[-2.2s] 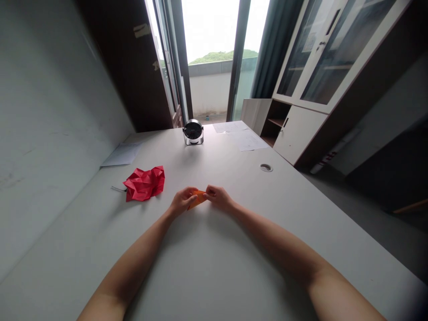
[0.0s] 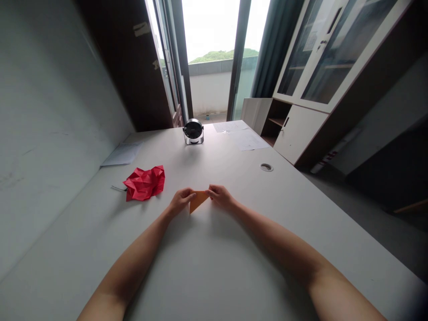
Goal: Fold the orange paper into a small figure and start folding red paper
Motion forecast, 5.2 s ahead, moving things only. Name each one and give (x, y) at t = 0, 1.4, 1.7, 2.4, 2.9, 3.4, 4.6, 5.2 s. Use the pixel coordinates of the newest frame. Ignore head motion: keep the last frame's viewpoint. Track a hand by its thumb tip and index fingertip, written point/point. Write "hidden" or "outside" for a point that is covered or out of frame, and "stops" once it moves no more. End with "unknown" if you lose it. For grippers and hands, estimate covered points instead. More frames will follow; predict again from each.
folded orange paper: (198, 200) (201, 196) (202, 196) (202, 195) (197, 186) (198, 187) (197, 187) (199, 191)

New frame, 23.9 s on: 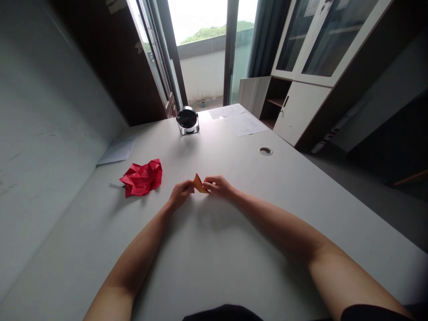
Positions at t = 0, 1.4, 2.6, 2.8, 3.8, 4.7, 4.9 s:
left hand: (194, 186)/(197, 187) (199, 187)/(195, 184) (193, 185)/(198, 179) (194, 185)/(198, 178) (200, 189)/(202, 185) (197, 188)/(198, 178) (197, 189)/(198, 179)
right hand: (203, 185)/(207, 190) (205, 182)/(207, 185) (199, 190)/(201, 191) (202, 186)/(201, 185) (210, 180)/(207, 178) (208, 181)/(204, 175) (207, 182)/(202, 176)

